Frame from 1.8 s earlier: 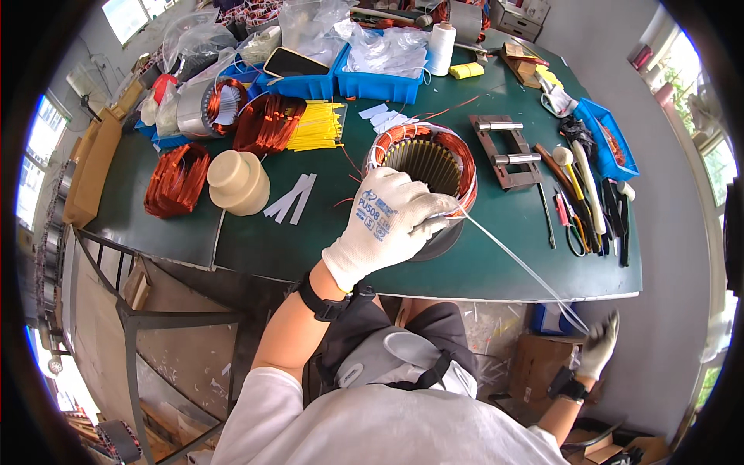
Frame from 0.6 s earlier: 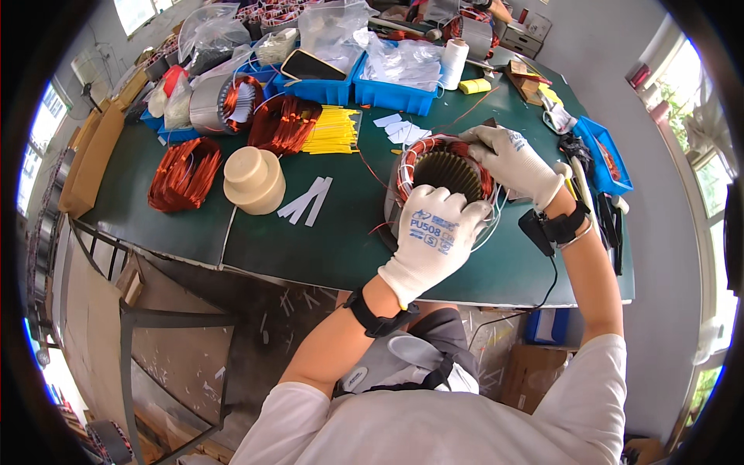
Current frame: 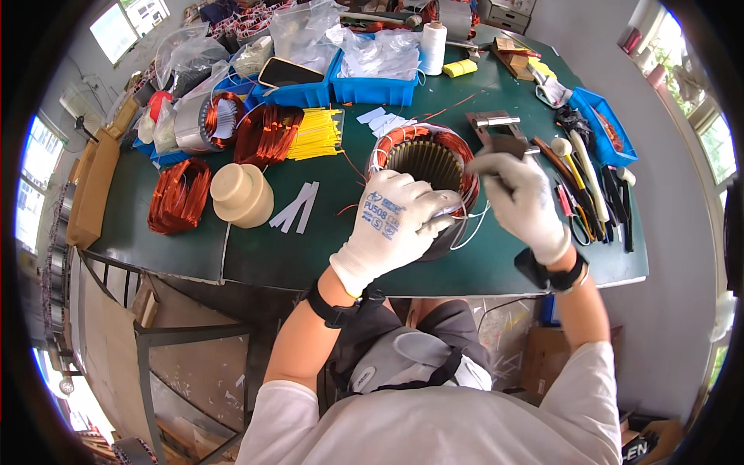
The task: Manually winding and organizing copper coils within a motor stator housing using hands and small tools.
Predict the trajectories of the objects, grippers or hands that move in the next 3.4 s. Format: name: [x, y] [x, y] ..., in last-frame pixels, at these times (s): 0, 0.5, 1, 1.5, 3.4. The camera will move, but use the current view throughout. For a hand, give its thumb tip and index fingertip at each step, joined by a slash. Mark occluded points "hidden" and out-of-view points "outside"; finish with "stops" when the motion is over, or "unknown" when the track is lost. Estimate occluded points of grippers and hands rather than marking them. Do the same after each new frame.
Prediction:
white lacing cord: [472, 223] [440, 236] [438, 265] [432, 278] [486, 228]
lacing hook tool with dark handle: hidden [473, 244] [466, 193] [448, 236] [561, 240]
left hand: [445, 222]/[455, 201] [435, 225]/[456, 197] [417, 218]/[444, 208] [438, 223]/[431, 187] [431, 226]/[454, 205]
right hand: [496, 179]/[483, 173] [451, 268]/[442, 253] [483, 227]/[461, 233] [452, 260]/[432, 261] [562, 273]/[556, 254]

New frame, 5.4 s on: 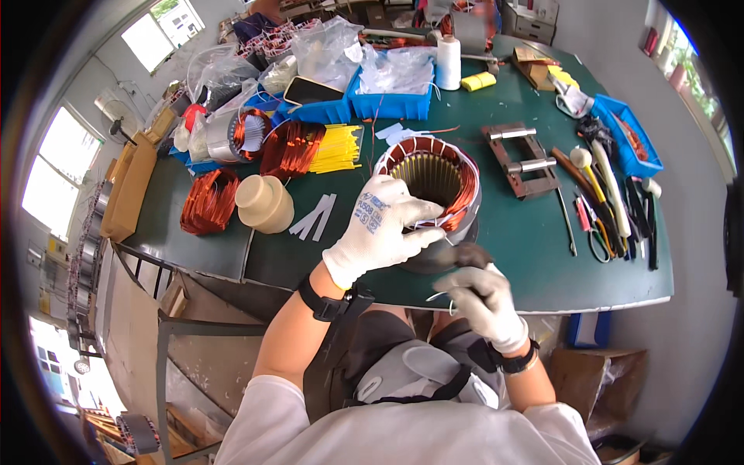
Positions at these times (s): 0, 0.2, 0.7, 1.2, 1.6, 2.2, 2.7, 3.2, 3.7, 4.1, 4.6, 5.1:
white lacing cord: [442, 293] [470, 268] [442, 266] [452, 274] [461, 265] [458, 249] [466, 244] [522, 268] [456, 256] [450, 308] [449, 253] [439, 313]
lacing hook tool with dark handle: [470, 255] [535, 251] [473, 240] [472, 221] [440, 179] [496, 246] [494, 248] [671, 322] [484, 263] [484, 243] [479, 249] [476, 254]
left hand: [434, 236]/[434, 215] [427, 234]/[430, 213] [425, 233]/[430, 213] [436, 233]/[421, 168] [438, 230]/[392, 157] [436, 232]/[452, 191] [439, 234]/[455, 204] [434, 238]/[451, 201] [433, 237]/[449, 217] [429, 235]/[445, 225] [439, 235]/[448, 221] [447, 239]/[448, 213]
right hand: [453, 287]/[444, 278] [510, 273]/[505, 242] [451, 251]/[444, 244] [461, 258]/[450, 243] [454, 245]/[430, 195] [496, 258]/[488, 242] [512, 254]/[491, 232] [661, 326]/[674, 300] [461, 280]/[456, 265] [484, 258]/[456, 265] [460, 288]/[442, 288] [486, 268]/[470, 276]

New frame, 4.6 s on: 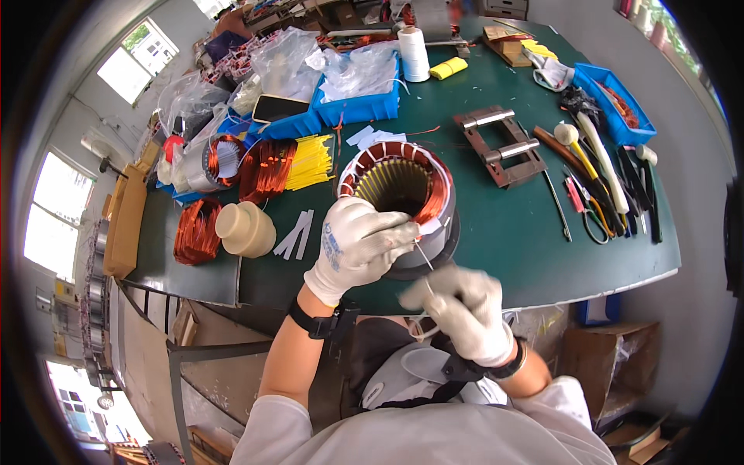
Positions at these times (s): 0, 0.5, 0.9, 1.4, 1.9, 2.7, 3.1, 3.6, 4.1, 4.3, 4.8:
white lacing cord: [425, 260] [425, 322] [446, 273] [445, 259] [444, 251] [427, 257] [421, 260] [423, 263] [415, 264] [419, 261] [410, 265]
lacing hook tool with dark handle: [451, 258] [451, 261] [462, 203] [455, 190] [443, 193] [436, 190] [429, 186] [422, 182] [401, 184] [419, 176] [455, 243]
left hand: [411, 245]/[415, 231] [420, 248]/[416, 221] [418, 246]/[415, 219] [421, 245]/[418, 223] [413, 251]/[431, 239] [403, 251]/[421, 242] [407, 250]/[415, 237] [398, 253]/[417, 240] [393, 251]/[416, 241] [393, 251]/[417, 238] [389, 251]/[410, 236]
right hand: [430, 304]/[414, 304] [462, 276]/[448, 284] [442, 245]/[431, 214] [446, 228]/[431, 215] [454, 224]/[429, 211] [440, 233]/[419, 213] [429, 237]/[421, 217] [432, 228]/[422, 217] [428, 221]/[417, 208] [438, 222]/[416, 207] [442, 264]/[430, 245]

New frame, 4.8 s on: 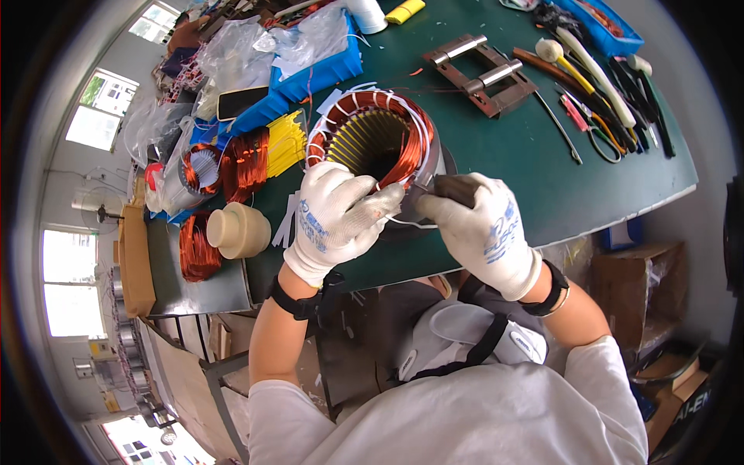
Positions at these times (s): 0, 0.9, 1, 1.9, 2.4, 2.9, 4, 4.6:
white lacing cord: [409, 223] [430, 147] [440, 151] [479, 195] [417, 199] [431, 226] [453, 247] [402, 200]
lacing hook tool with dark handle: [451, 189] [491, 150] [472, 174] [618, 196] [434, 185] [463, 255] [538, 200] [446, 182]
left hand: [381, 215]/[398, 193] [392, 208]/[411, 195] [390, 206]/[411, 195] [396, 204]/[409, 195] [395, 208]/[408, 194] [389, 211]/[400, 198] [401, 204]/[391, 182] [397, 207]/[394, 157]
right hand: [443, 216]/[424, 198] [488, 173]/[475, 174] [476, 192]/[465, 190] [618, 208]/[604, 191] [470, 196]/[453, 212] [470, 263]/[455, 275] [522, 227]/[507, 206] [439, 223]/[417, 213]

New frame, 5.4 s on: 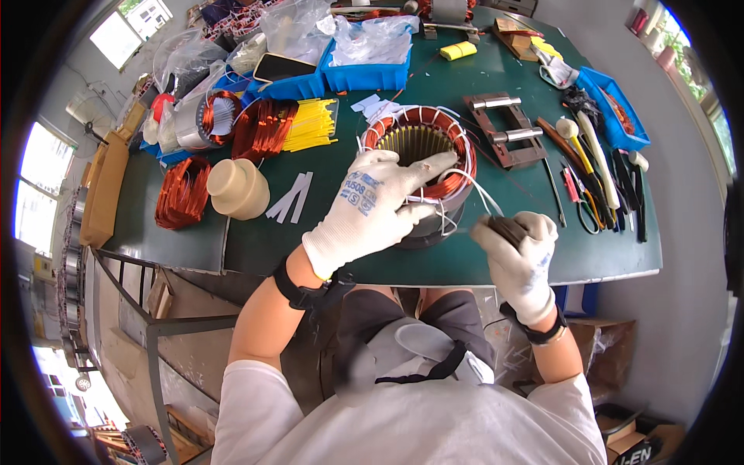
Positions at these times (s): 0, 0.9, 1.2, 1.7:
white lacing cord: [474, 186] [459, 246] [449, 240] [427, 242]
lacing hook tool with dark handle: [507, 230] [515, 295] [473, 272] hidden
left hand: [428, 209]/[449, 158] [425, 215]/[433, 184] [421, 213]/[437, 188] [436, 216]/[427, 185]
right hand: [490, 239]/[477, 223] [461, 315]/[444, 295] [485, 271]/[455, 277] [425, 293]/[409, 297]

